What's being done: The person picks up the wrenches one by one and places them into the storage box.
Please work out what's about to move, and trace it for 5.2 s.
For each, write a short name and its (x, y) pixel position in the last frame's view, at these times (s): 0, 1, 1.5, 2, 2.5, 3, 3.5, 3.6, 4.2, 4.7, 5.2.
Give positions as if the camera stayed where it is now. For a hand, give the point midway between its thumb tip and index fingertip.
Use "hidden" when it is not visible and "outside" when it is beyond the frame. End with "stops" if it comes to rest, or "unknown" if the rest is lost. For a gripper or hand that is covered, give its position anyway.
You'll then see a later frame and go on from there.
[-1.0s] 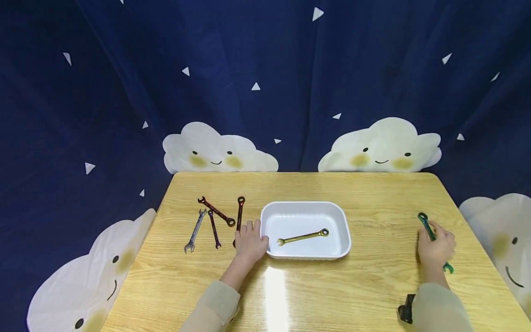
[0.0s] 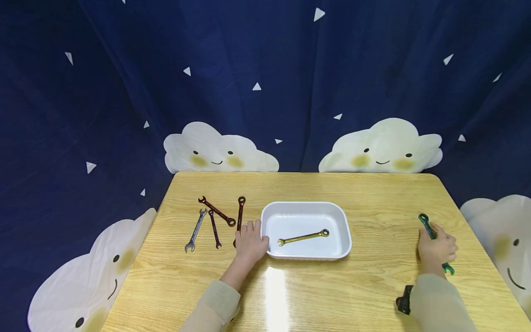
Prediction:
green combination wrench: (436, 243) (432, 242) (431, 243) (429, 243) (429, 242) (428, 242) (423, 236) (423, 234) (413, 225) (401, 216) (384, 209)
right hand: (432, 226) (427, 226) (424, 225) (424, 226) (424, 226) (421, 225) (415, 219) (414, 218) (405, 211) (390, 202) (372, 199)

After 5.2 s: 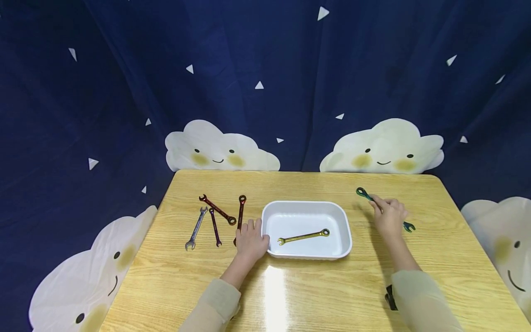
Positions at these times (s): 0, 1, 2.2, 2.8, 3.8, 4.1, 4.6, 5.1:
green combination wrench: (385, 209) (352, 205) (320, 209) (310, 214) (302, 219) stops
right hand: (373, 199) (339, 198) (307, 207) (296, 213) (289, 219) stops

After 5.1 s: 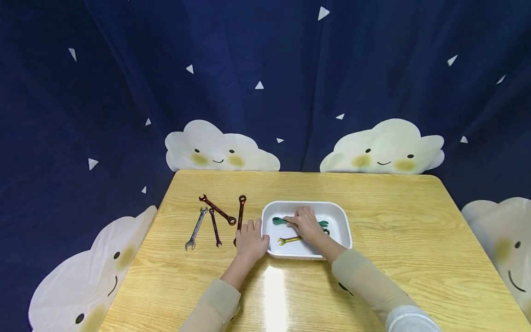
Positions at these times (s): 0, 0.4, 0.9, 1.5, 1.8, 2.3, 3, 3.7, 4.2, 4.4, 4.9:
right hand: (288, 222) (287, 223) (287, 223) (287, 223) (286, 224) (291, 219) (315, 209) (339, 213) (346, 218) stops

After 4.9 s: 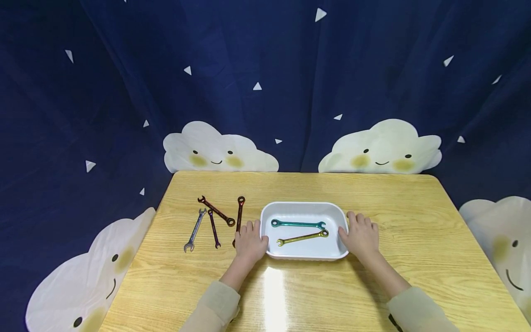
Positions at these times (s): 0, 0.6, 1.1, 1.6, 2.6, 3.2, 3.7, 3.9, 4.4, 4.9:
left hand: (264, 229) (264, 228) (264, 229) (264, 230) (254, 219) (246, 212) stops

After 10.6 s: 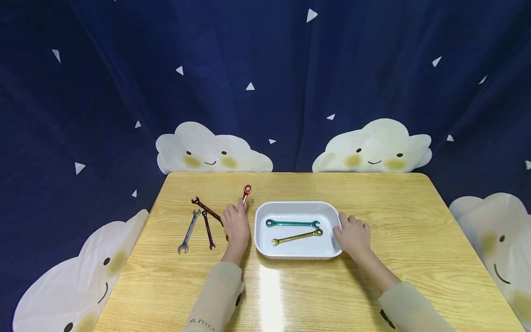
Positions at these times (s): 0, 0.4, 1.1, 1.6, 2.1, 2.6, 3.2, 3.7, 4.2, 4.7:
red combination wrench: (238, 213) (242, 211) (253, 208) (266, 210) (279, 215) (287, 222) (294, 227) (295, 233) stops
left hand: (245, 203) (251, 200) (262, 198) (277, 201) (291, 209) (298, 217) (305, 225) (306, 233) (309, 239) (309, 240)

